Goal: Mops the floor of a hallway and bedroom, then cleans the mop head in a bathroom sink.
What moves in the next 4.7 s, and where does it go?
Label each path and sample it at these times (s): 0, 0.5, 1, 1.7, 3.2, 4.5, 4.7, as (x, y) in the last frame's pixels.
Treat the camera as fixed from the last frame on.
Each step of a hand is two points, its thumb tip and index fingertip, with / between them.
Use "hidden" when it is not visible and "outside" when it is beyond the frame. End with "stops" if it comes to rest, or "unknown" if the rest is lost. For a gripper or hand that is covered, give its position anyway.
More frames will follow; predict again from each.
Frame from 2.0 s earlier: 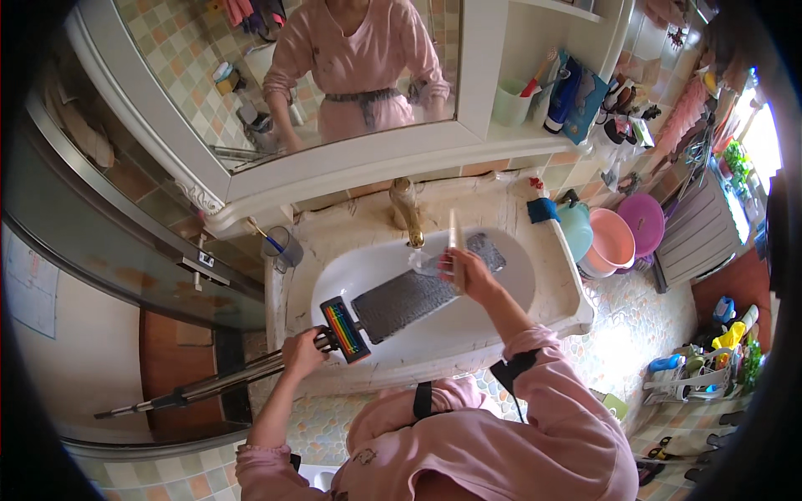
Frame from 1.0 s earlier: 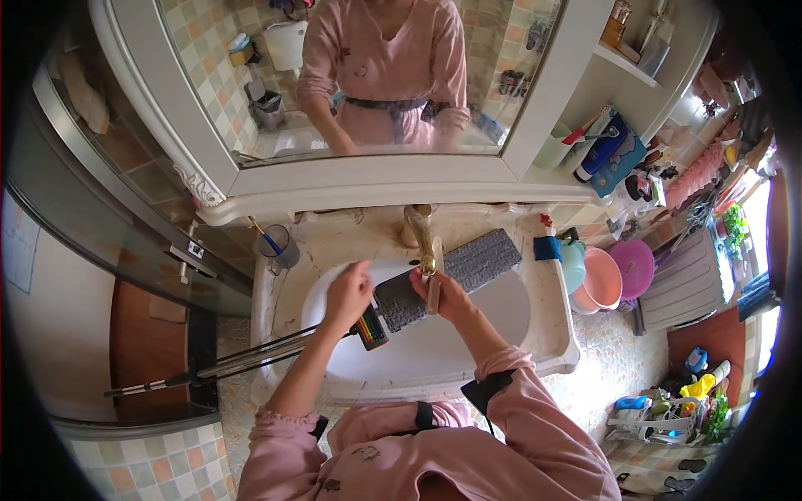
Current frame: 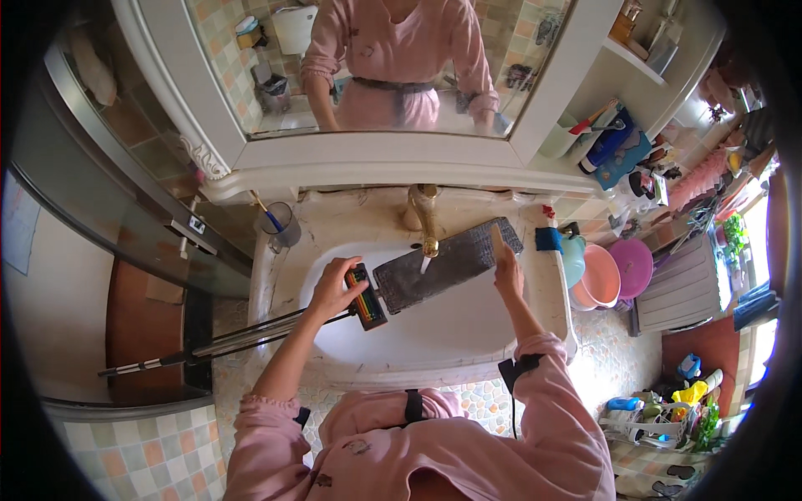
flat mop with gray pad and metal pole: (348, 304) (335, 309) (334, 311) (337, 311) (342, 312) (274, 350) (258, 357)
beige scrub brush: (499, 248) (431, 276) (458, 251) (468, 249) (474, 247) (455, 272) (433, 284)
left hand: (362, 284)/(355, 259) (346, 325)/(333, 301) (343, 319)/(335, 302) (346, 321)/(337, 302) (350, 324)/(341, 305) (269, 362)/(266, 337) (253, 367)/(249, 344)
right hand: (492, 262)/(496, 249) (431, 293)/(432, 275) (456, 266)/(459, 241) (470, 269)/(469, 246) (473, 262)/(474, 241) (462, 296)/(458, 268) (438, 301)/(434, 273)

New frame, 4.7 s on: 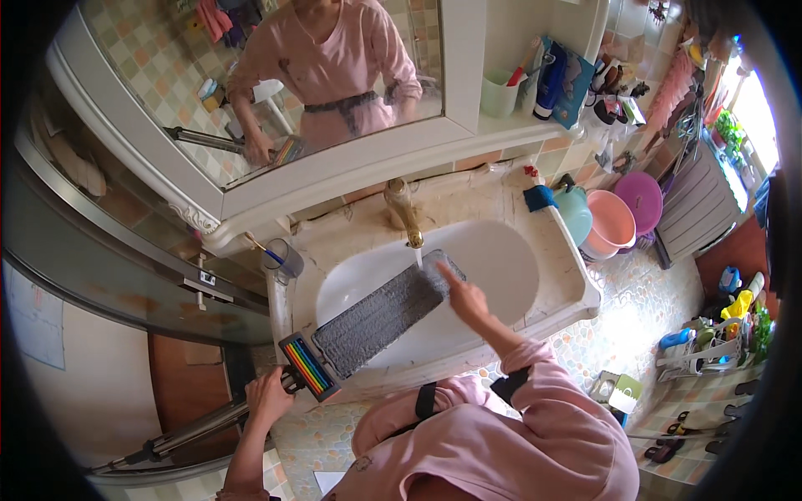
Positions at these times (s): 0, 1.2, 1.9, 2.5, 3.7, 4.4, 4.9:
flat mop with gray pad and metal pole: (292, 378) (283, 373) (303, 356) (355, 319) (359, 317) (359, 323) (367, 316)
beige scrub brush: (446, 274) (450, 272) (479, 244) (436, 241) (468, 219) (396, 292) (429, 242)
left hand: (292, 391)/(285, 370) (284, 385)/(275, 362) (307, 372)/(299, 348) (348, 312)/(337, 290) (362, 284)/(362, 267) (365, 334)/(350, 320) (368, 332)/(355, 314)
right hand: (455, 289)/(444, 263) (455, 289)/(445, 264) (488, 261)/(487, 236) (434, 238)/(427, 242) (480, 229)/(477, 219) (412, 303)/(403, 284) (446, 251)/(433, 227)

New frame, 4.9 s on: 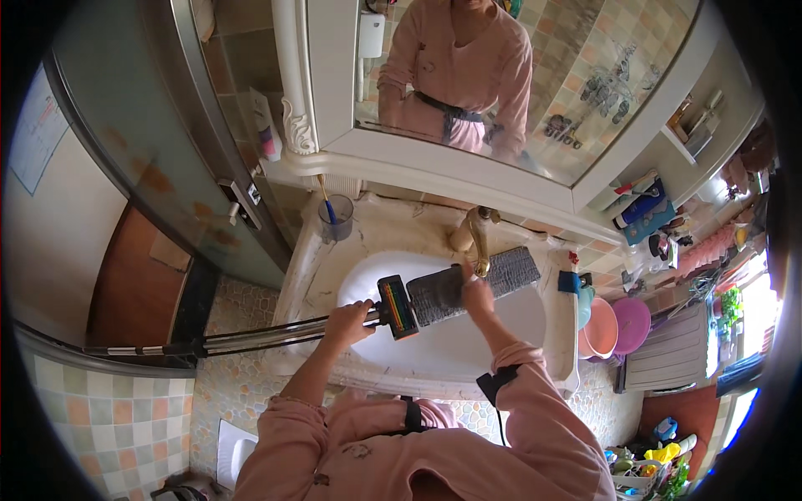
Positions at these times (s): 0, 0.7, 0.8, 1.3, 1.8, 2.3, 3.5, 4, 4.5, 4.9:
flat mop with gray pad and metal pole: (378, 313) (325, 336) (320, 337) (298, 332) (335, 318) (360, 303) (267, 301) (262, 333) (211, 480) outside
beige scrub brush: (467, 273) (479, 290) (482, 291) (539, 314) (561, 335) (561, 335) (561, 335) (561, 335) (561, 335) hidden
left hand: (373, 328)/(368, 307) (313, 349)/(315, 330) (308, 350)/(311, 330) (294, 345)/(288, 322) (317, 316)/(329, 305) (350, 300)/(357, 288) (251, 311)/(259, 284) (266, 350)/(252, 322) (230, 498)/(199, 491) unknown
right hand: (471, 287)/(470, 261) (484, 313)/(476, 286) (487, 313)/(480, 285) (537, 325)/(541, 322) (485, 311)/(484, 311) (505, 308)/(512, 301) (472, 228)/(483, 208) (474, 286)/(481, 265) (373, 436)/(360, 439) outside

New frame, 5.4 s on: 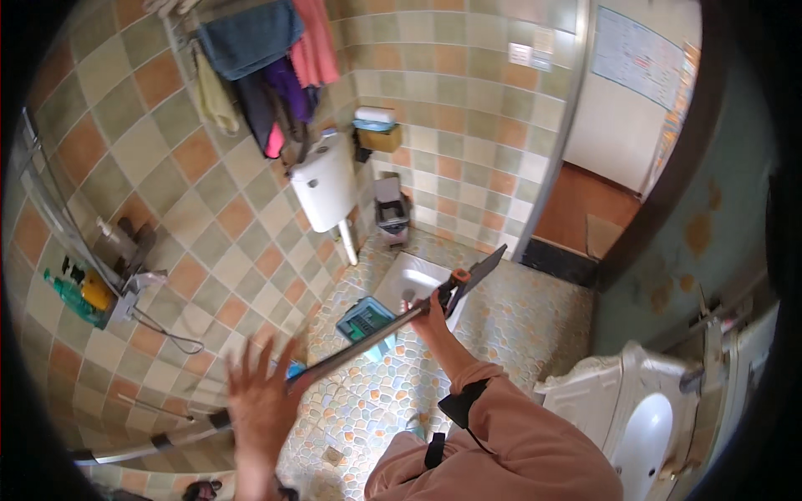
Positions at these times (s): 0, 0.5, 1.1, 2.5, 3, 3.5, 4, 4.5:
flat mop with gray pad and metal pole: (420, 308) (392, 323) (428, 313) (423, 310) (424, 310) (405, 332) (438, 306) (405, 338)
left hand: (313, 383)/(296, 348) (355, 432)/(339, 435) (384, 464)/(361, 459) (348, 425)/(326, 414) (323, 471)/(292, 476) (393, 368)/(379, 370) (329, 480)/(286, 487) (400, 367)/(386, 370)
right hand: (438, 289)/(426, 294) (382, 335)/(369, 354) (413, 311)/(421, 318) (403, 310)/(414, 312) (407, 307)/(417, 309) (393, 325)/(403, 326) (425, 304)/(435, 304) (394, 331)/(402, 332)

